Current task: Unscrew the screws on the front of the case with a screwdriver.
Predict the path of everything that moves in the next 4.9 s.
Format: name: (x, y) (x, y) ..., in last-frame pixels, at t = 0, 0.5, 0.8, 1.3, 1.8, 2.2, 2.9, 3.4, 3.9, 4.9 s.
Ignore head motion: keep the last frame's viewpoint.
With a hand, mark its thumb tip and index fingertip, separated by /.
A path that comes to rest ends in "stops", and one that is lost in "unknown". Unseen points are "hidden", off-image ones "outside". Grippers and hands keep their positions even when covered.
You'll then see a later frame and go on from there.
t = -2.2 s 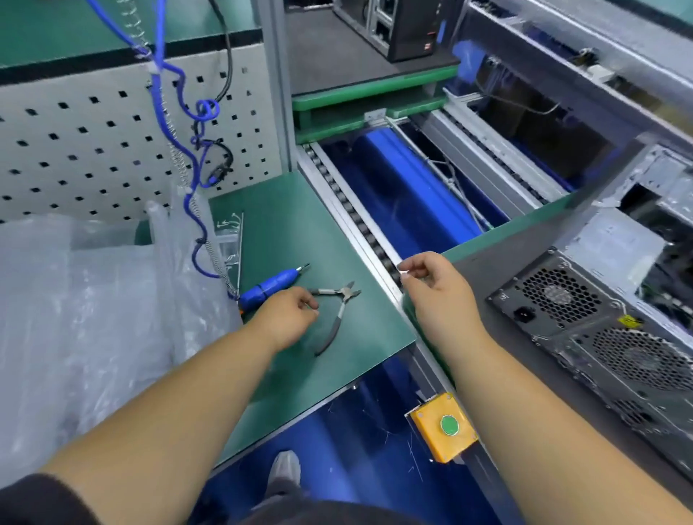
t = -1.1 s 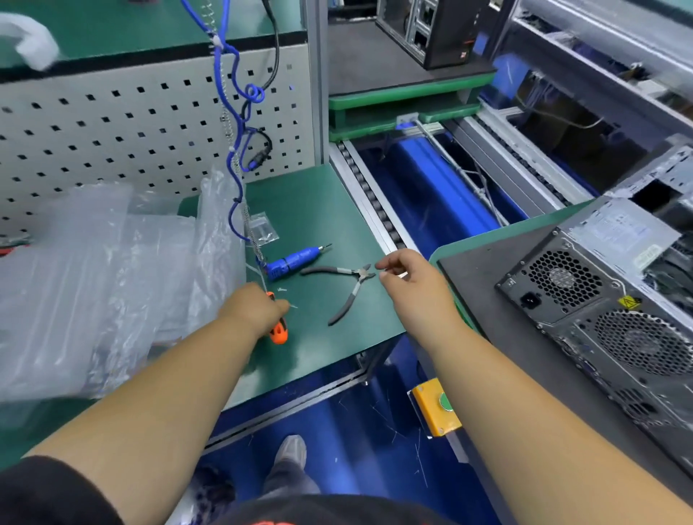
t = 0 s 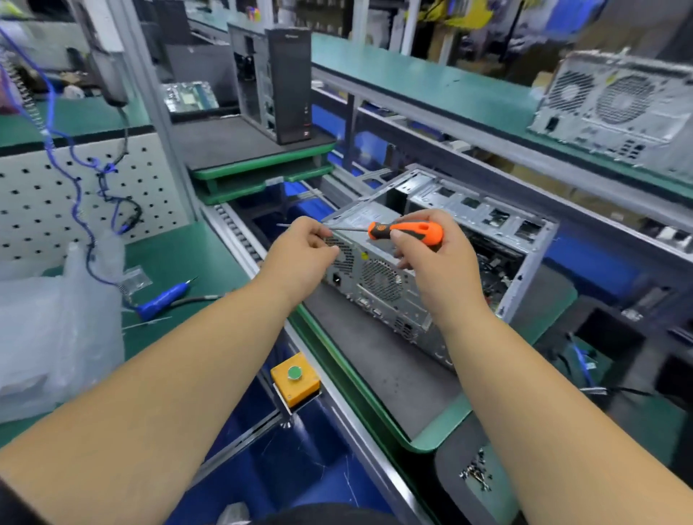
orange and black screwdriver: (384, 231) (454, 166) (466, 129) (485, 125) (470, 125) (461, 123) (448, 140) (449, 141) (449, 135) (448, 130)
left hand: (334, 245)/(330, 235) (372, 202)/(370, 185) (396, 182)/(400, 166) (423, 190)/(438, 194) (424, 200)/(432, 202) (435, 198)/(436, 201) (436, 200)/(437, 203) (436, 198)/(437, 202) (409, 224)/(412, 233) (453, 136)/(461, 124)
right hand: (394, 232)/(398, 226) (473, 166)/(475, 166) (487, 122)/(490, 128) (473, 78)/(478, 85) (458, 80)/(468, 90) (456, 88)/(466, 100) (445, 114)/(456, 122) (447, 113)/(457, 121) (446, 118)/(458, 127) (441, 102)/(457, 104)

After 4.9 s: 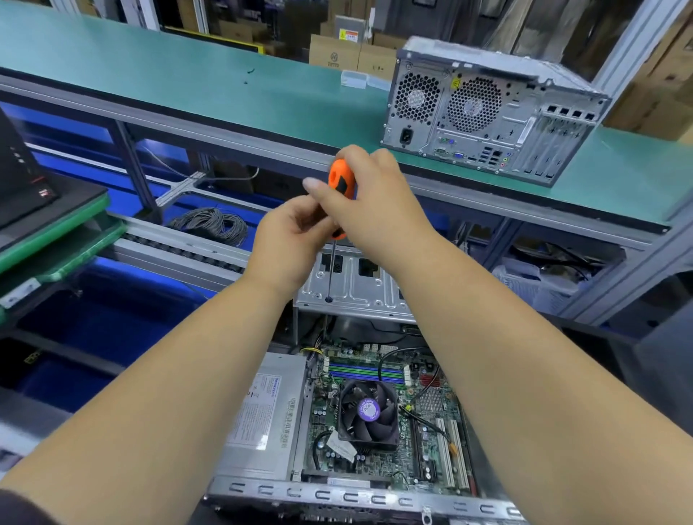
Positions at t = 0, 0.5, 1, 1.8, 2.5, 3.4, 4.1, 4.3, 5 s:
left hand: (340, 217)/(349, 201) (347, 211)/(355, 203) (354, 222)/(333, 216) (351, 227)/(332, 216) (349, 228)/(334, 220) (344, 230)/(348, 218) (343, 234)/(349, 216) (348, 237)/(348, 223) (342, 267)/(350, 260)
right hand: (309, 178)/(330, 171) (334, 185)/(328, 165) (323, 182)/(340, 164) (318, 181)/(328, 155) (312, 180)/(311, 156) (344, 193)/(325, 175) (350, 198)/(345, 167) (332, 201)/(340, 171) (336, 189)/(353, 178)

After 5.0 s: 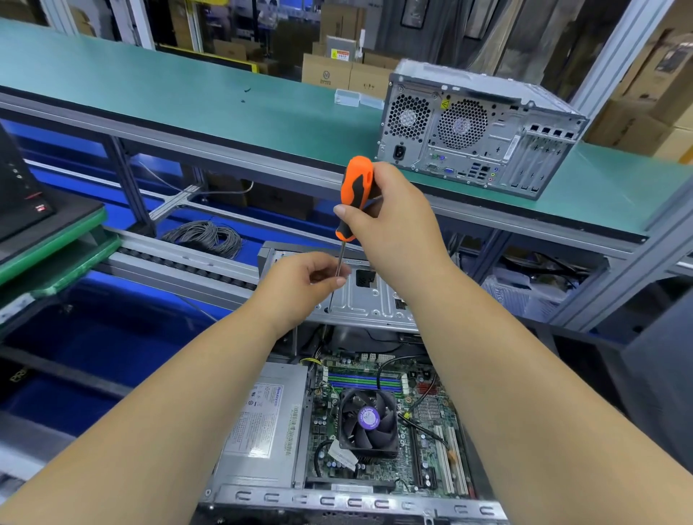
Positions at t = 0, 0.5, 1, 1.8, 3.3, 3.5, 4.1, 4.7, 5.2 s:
orange and black screwdriver: (346, 225) (344, 216) (331, 216) (325, 210) (406, 262) (414, 268) (527, 270) (530, 465) outside
left hand: (341, 278)/(349, 271) (336, 274)/(346, 273) (329, 273)/(341, 274) (327, 269)/(339, 271) (360, 291)/(370, 294) (367, 292)/(375, 292) (378, 310)/(384, 293) (269, 466)/(292, 461) outside
right hand: (336, 204)/(353, 194) (383, 289)/(376, 300) (327, 348)/(340, 348) (333, 362)/(326, 366) (516, 332)/(516, 321) (423, 292)/(438, 276) (529, 268)/(524, 272) (516, 465)/(505, 463) outside

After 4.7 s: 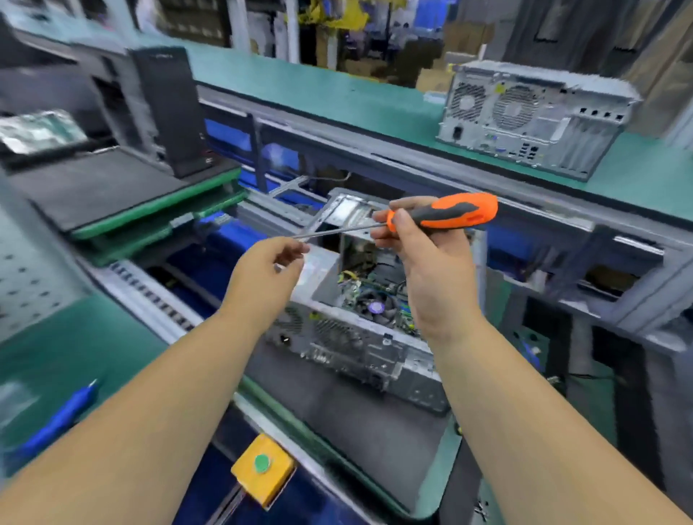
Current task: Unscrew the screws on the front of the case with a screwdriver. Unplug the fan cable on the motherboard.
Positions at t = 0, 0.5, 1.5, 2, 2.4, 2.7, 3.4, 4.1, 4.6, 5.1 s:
orange and black screwdriver: (407, 219) (155, 356) (60, 491) (58, 406) (69, 380) (76, 378) (76, 378) hidden hidden hidden
left hand: (299, 258)/(310, 252) (122, 357)/(144, 363) (57, 454)/(84, 426) (23, 441)/(39, 422) (52, 417)/(63, 402) (148, 323)/(152, 315) (327, 272)/(338, 264) (374, 274)/(381, 266) (369, 276)/(380, 278) (363, 281)/(369, 284)
right hand: (397, 213)/(392, 209) (141, 371)/(136, 357) (59, 501)/(49, 465) (96, 466)/(91, 434) (127, 431)/(123, 400) (180, 371)/(180, 342) (425, 286)/(413, 287) (419, 290)/(417, 281) (373, 329)/(382, 294) (375, 325)/(384, 292)

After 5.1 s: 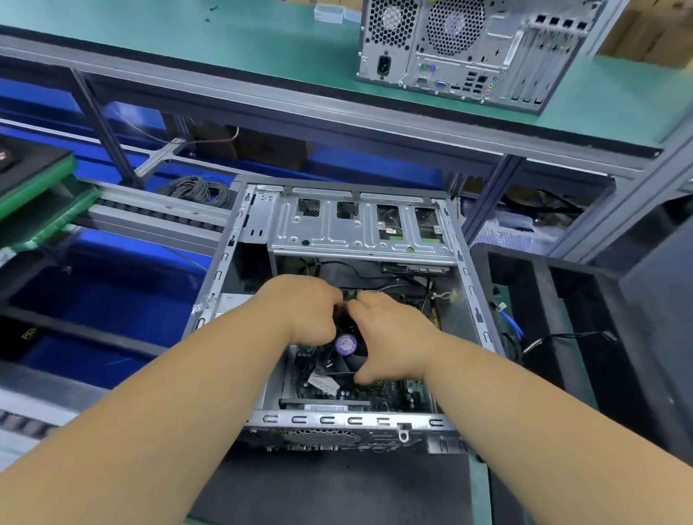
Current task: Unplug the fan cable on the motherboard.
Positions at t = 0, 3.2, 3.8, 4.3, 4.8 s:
green motherboard with CPU cooler: (357, 357) (354, 372) (357, 359) (355, 338) (355, 333)
black fan cable with white label: (322, 382) (318, 369) stops
left hand: (324, 323)/(330, 320) (314, 296)/(317, 307) (301, 292)/(306, 302) (290, 285)/(288, 294) (306, 293)/(306, 302)
right hand: (356, 376)/(352, 321) (319, 367)/(296, 352) (347, 381)/(336, 326) (353, 368)/(338, 329) (353, 344)/(338, 294)

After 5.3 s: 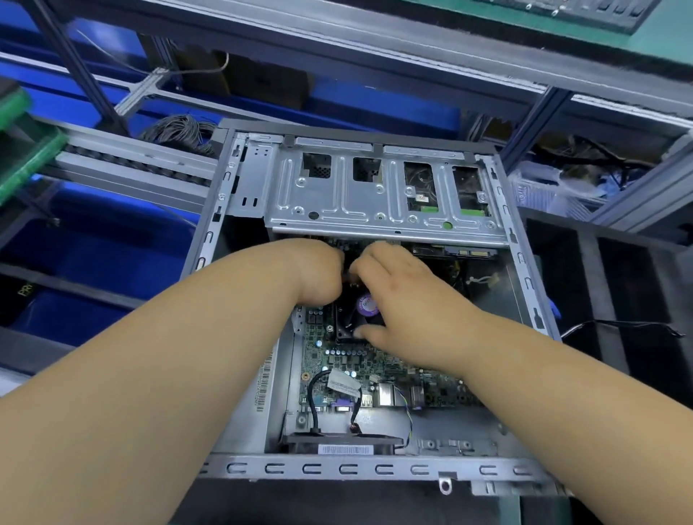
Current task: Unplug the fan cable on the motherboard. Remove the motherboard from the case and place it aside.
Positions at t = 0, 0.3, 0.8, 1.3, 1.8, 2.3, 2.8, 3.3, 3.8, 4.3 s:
green motherboard with CPU cooler: (379, 336) (388, 340) (388, 348) (389, 341) (388, 334) (382, 333) (384, 330) (399, 339) (402, 343) (408, 323)
black fan cable with white label: (342, 382) (342, 382) (347, 403) hidden hidden hidden hidden hidden hidden (337, 414)
left hand: (331, 279)/(335, 275) (352, 290)/(373, 261) (349, 365)/(362, 364) (360, 389)/(346, 382) (355, 381)/(342, 373) (348, 381)/(341, 359) (341, 383)/(343, 354) (334, 385)/(340, 375) (334, 402)/(335, 387) (338, 368)/(344, 358)
right hand: (357, 331)/(351, 275) (376, 363)/(385, 360) (412, 389)/(392, 386) (428, 367)/(439, 379) (373, 347)/(383, 264) (363, 302)/(381, 246) (370, 283)/(381, 244) (457, 368)/(440, 336) (496, 390)/(474, 367) (503, 372)/(470, 348)

